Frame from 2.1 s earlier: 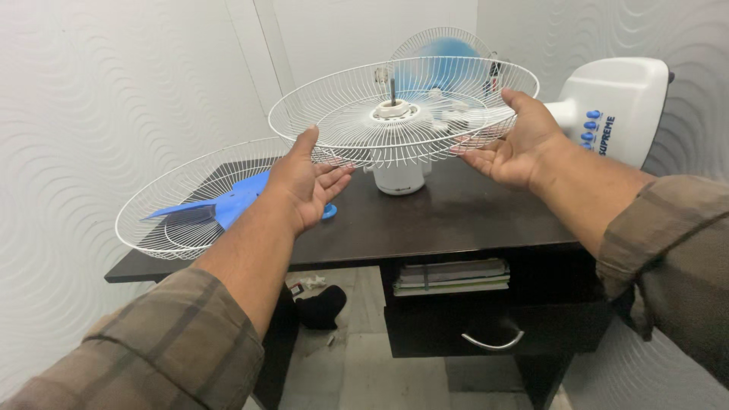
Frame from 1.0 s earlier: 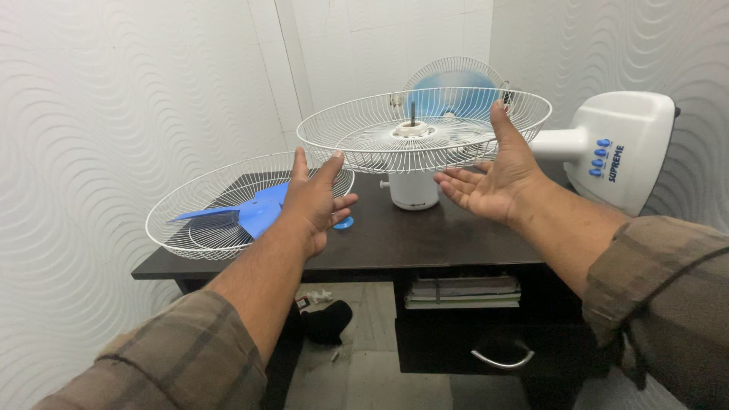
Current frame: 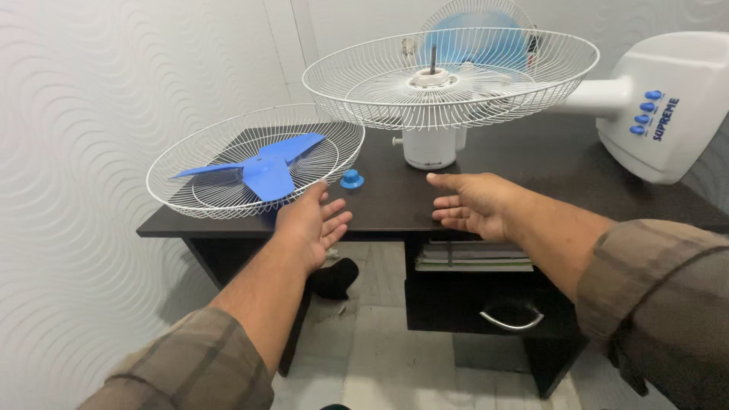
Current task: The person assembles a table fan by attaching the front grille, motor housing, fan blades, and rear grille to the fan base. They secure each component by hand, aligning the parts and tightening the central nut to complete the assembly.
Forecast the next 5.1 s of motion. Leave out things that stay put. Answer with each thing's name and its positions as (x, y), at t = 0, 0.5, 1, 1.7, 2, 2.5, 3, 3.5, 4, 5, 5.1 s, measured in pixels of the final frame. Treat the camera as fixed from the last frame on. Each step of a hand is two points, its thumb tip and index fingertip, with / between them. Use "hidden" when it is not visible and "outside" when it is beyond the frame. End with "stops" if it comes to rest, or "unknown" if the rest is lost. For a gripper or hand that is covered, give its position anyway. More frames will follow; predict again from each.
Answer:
blue three-blade fan propeller: (263, 169) (263, 169) (259, 170) (252, 186) (230, 170) (163, 117) (308, 21) outside (460, 35) (479, 25) (475, 13)
left hand: (322, 183)/(329, 193) (277, 190)/(301, 201) (281, 191)/(297, 195) (278, 189)/(298, 193) (262, 188)/(283, 189) (233, 149)/(260, 153) (334, 111)/(360, 131) (405, 108)/(429, 133) (416, 139)/(376, 108) (402, 174)/(371, 101) (404, 174)/(369, 99)
right hand: (432, 178)/(449, 190) (432, 182)/(444, 196) (434, 184)/(451, 196) (422, 180)/(439, 189) (424, 177)/(435, 188) (404, 163)/(406, 178) (399, 87)/(377, 128) (450, 48)/(410, 90) (491, 61)/(480, 74) (512, 55)/(508, 58) (511, 56)/(503, 49)

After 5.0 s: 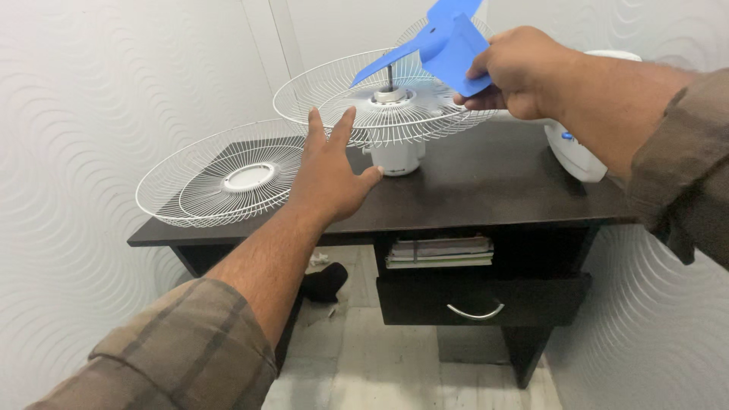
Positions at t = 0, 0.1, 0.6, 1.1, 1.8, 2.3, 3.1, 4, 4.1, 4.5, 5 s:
blue three-blade fan propeller: (439, 39) (435, 28) (420, 22) (406, 64) (400, 59) (395, 24) (399, 69) (399, 66) (396, 55) (398, 40) (402, 44)
left hand: (379, 175)/(348, 108) (380, 174)/(347, 106) (374, 179)/(344, 111) (391, 180)/(362, 113) (392, 178)/(358, 111) (392, 179)/(357, 111) (365, 114)/(353, 86) (350, 114)/(337, 101) (349, 116)/(338, 107) (349, 117)/(340, 117) (349, 117)/(341, 117)
right hand: (474, 65)/(472, 67) (473, 65)/(467, 59) (486, 75)/(472, 47) (476, 99)/(465, 76) (455, 94)/(450, 70) (455, 31)/(452, 29) (459, 59)/(449, 72) (468, 50)/(446, 65) (466, 47)/(446, 57) (475, 34)/(452, 45) (470, 45)/(449, 60)

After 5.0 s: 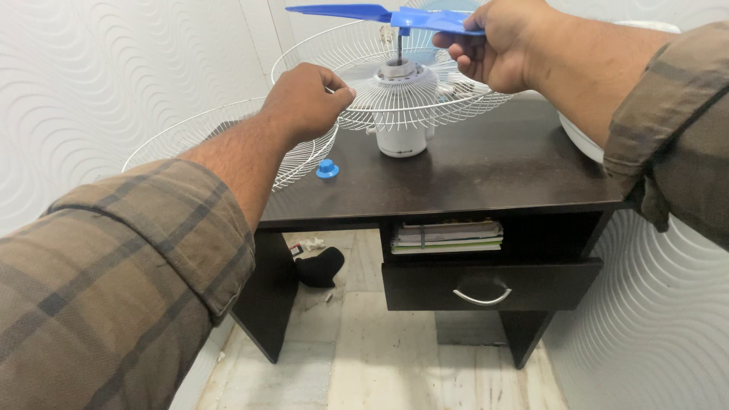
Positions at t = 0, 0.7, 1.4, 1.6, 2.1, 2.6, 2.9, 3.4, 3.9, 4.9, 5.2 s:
blue three-blade fan propeller: (403, 18) (398, 12) (399, 20) (398, 20) (397, 33) (398, 29) (399, 28) (401, 60) (395, 64) (377, 92) (377, 92)
left hand: (349, 95)/(340, 95) (349, 94)/(339, 99) (349, 96)/(341, 100) (350, 96)/(341, 100) (350, 96)/(340, 105) (353, 83)/(340, 114) (355, 83)/(343, 112) (356, 85)/(344, 112) (293, 65)/(298, 79) (307, 141)/(287, 108) (296, 157)/(279, 125)
right hand: (474, 18)/(452, 36) outside/(538, 38) outside/(458, 22) (467, 4)/(459, 20) (449, 38)/(442, 40) (445, 59)/(447, 32) (465, 50)/(454, 31) (490, 79)/(443, 69) (433, 81)/(449, 74) (316, 138)/(318, 125) (323, 179)/(316, 166)

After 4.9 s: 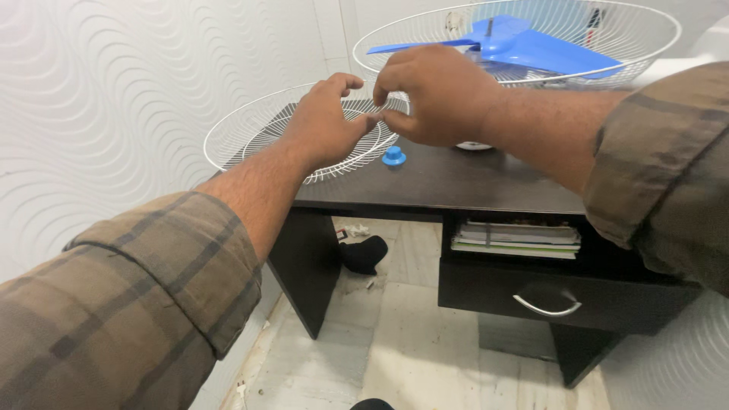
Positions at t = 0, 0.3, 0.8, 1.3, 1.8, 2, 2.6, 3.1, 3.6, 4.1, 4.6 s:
small blue cap nut: (393, 156) (393, 156) (393, 156) (393, 156) (395, 173) (404, 186) (450, 151) (577, 28) (587, 59) (601, 85) (637, 65)
white table fan body with rear wire grille: (487, 68) (487, 68) (487, 68) (487, 68) (487, 68) (487, 68) (487, 68) (487, 68) (475, 73) (474, 85) (479, 86)
left hand: (373, 121)/(355, 85) (359, 138)/(343, 102) (366, 174)/(364, 162) (380, 259)/(376, 188) (391, 253)/(376, 194) (402, 264)/(398, 214) (410, 202)/(407, 192) (431, 125)/(412, 75) (423, 102)/(412, 108) (438, 98)/(420, 106) (408, 38)/(386, 64)
right hand: (386, 119)/(388, 105) (384, 163)/(378, 148) (405, 173)/(395, 137) (404, 179)/(393, 141) (393, 187)/(403, 165) (399, 201)/(401, 178) (439, 162)/(439, 139) (560, 32)/(561, 19) (543, 93)/(556, 86) (578, 110)/(570, 79) (589, 104)/(612, 90)

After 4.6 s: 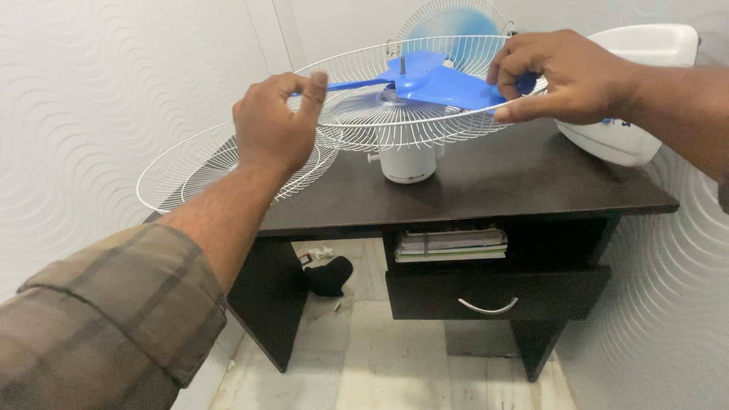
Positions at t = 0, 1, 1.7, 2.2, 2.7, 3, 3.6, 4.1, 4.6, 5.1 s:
small blue cap nut: (523, 82) (440, 48) (413, 48) (405, 48) stops
left hand: (329, 71)/(318, 94) (338, 88)/(330, 91) (347, 110)/(348, 102) (348, 111)/(348, 103) (348, 110)/(348, 105) (355, 87)/(333, 79) (342, 73)/(326, 63) (360, 111)/(348, 106) (344, 105)/(336, 109) (343, 109)/(340, 115)
right hand: (500, 116)/(518, 102) (442, 61)/(436, 55) (414, 61)/(427, 59) (407, 53)/(425, 54) (406, 50)/(427, 56) (405, 53)/(427, 59) (409, 66)/(424, 64) (400, 62)/(421, 49) (424, 72)/(404, 47) (432, 90)/(418, 47)

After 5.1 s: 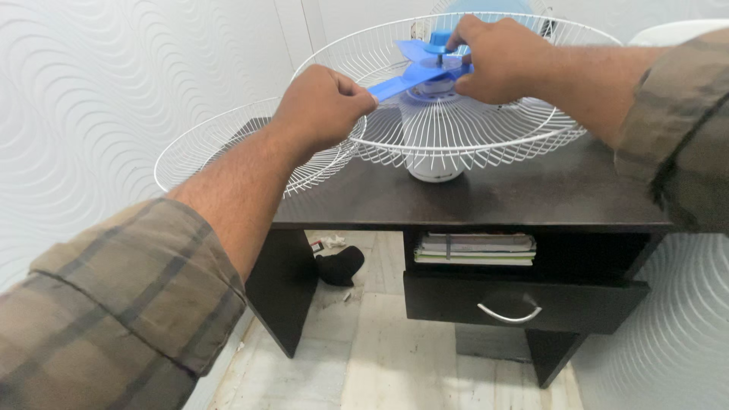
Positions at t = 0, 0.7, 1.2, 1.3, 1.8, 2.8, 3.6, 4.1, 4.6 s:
left hand: (371, 104)/(367, 110) (367, 111)/(363, 118) (375, 116)/(366, 124) (380, 112)/(365, 125) (402, 114)/(384, 106) (399, 99)/(367, 93) (392, 104)/(370, 110) (393, 102)/(383, 108) (391, 103)/(378, 113)
right hand: (465, 88)/(453, 42) (460, 103)/(450, 44) (465, 111)/(444, 47) (464, 112)/(440, 50) (469, 109)/(438, 49) (469, 103)/(447, 38) (468, 106)/(439, 33) (465, 108)/(442, 37) (473, 104)/(446, 48)

